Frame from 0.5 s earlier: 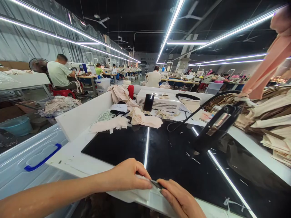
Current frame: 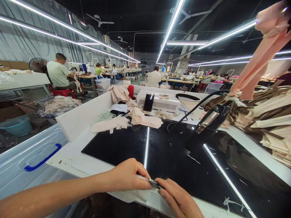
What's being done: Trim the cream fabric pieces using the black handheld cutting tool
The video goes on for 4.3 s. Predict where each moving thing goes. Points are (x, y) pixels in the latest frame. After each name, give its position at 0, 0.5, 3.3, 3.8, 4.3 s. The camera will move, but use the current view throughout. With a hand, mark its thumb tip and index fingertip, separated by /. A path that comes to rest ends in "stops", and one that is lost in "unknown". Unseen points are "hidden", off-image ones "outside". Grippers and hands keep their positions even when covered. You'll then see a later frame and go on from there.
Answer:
teal thread snips: (157, 185) hidden (174, 162) hidden hidden
cream fabric piece: (133, 196) (135, 196) (128, 162) (137, 136) (146, 113)
left hand: (152, 189)/(153, 189) (150, 187)/(153, 189) (136, 151)/(135, 153) (131, 122)/(131, 125) (140, 110)/(139, 111)

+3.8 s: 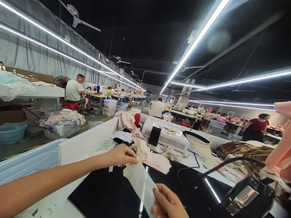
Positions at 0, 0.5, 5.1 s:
black handheld cutting tool: (246, 200) (246, 200) outside
cream fabric piece: (142, 183) (153, 148) hidden
left hand: (138, 162)/(136, 165) (146, 144)/(146, 145) outside
right hand: (154, 178)/(151, 183) (160, 151)/(162, 149) (233, 212)/(245, 192)

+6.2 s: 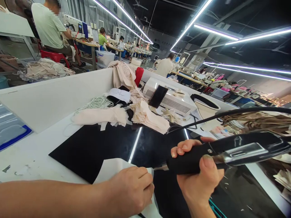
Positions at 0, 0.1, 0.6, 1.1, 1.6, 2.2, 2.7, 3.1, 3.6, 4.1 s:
black handheld cutting tool: (225, 154) (225, 155) (224, 155) (223, 155) (223, 155) (222, 155) (221, 155) (220, 153) (218, 154) (215, 155)
cream fabric piece: (119, 173) (118, 171) (117, 169) (116, 169) (115, 168) stops
left hand: (151, 189)/(146, 190) (152, 189)/(145, 191) (152, 191)/(150, 184) (153, 193)/(151, 181) (151, 193)/(147, 183) (153, 193)/(150, 180) (152, 192)/(149, 180) stops
right hand: (201, 151)/(204, 140) (201, 152)/(203, 141) (196, 152)/(199, 142) (195, 151)/(199, 142) (198, 151)/(202, 142) (193, 150)/(200, 142) (189, 149)/(197, 142) (192, 150)/(197, 141) (191, 150)/(197, 142) (188, 150)/(194, 142)

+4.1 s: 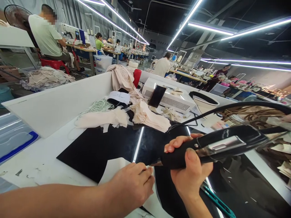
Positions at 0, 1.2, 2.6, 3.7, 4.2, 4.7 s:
black handheld cutting tool: (211, 147) (285, 212) outside (283, 206) outside outside
cream fabric piece: (118, 168) (125, 163) (127, 165) stops
left hand: (154, 185)/(151, 177) (151, 191)/(154, 200) (160, 196)/(158, 199) (159, 196)/(159, 199) (161, 199)/(157, 201) (150, 190)/(151, 193)
right hand: (186, 145)/(192, 137) (236, 198)/(235, 178) (236, 198)/(239, 181) (227, 188)/(235, 176) (239, 205)/(243, 187) (237, 204)/(244, 187)

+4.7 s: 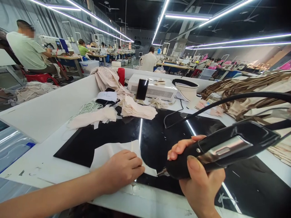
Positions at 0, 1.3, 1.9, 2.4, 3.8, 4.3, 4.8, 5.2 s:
black handheld cutting tool: (219, 151) (191, 141) (198, 145) (200, 147) (209, 150) (208, 149) (201, 132) (190, 120)
cream fabric piece: (119, 151) (120, 154) (120, 154) (120, 153) (120, 153) (120, 151) (136, 157) (126, 169)
left hand: (140, 168)/(142, 170) (142, 169)/(141, 172) (142, 169)/(139, 172) (141, 170)/(140, 172) (140, 169)/(142, 171) (141, 168)/(143, 168) (130, 165)/(128, 171) (141, 160)/(148, 153)
right hand: (186, 151)/(193, 140) (170, 139)/(180, 131) (179, 141)/(189, 132) (181, 144)/(190, 134) (183, 149)/(191, 139) (179, 146)/(188, 138) (176, 133)/(189, 127) (166, 126)/(176, 124)

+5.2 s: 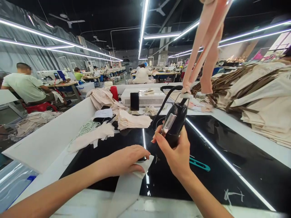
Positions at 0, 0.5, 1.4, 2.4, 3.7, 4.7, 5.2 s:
black handheld cutting tool: (173, 124) (165, 127) (155, 129) (162, 133) (160, 137) (168, 140) hidden
cream fabric piece: (130, 185) (127, 184) (126, 187) (127, 187) (126, 189) (129, 184) (126, 187)
left hand: (143, 172)/(148, 162) (140, 176)/(148, 164) (138, 176)/(147, 164) (139, 179)/(144, 167) (140, 178)/(145, 164) (131, 162)/(138, 163) (130, 164)/(132, 169)
right hand: (154, 132)/(164, 129) (150, 132)/(157, 131) (140, 136)/(148, 132) (147, 138)/(152, 132) (145, 141)/(150, 135) (153, 144)/(159, 134) unknown

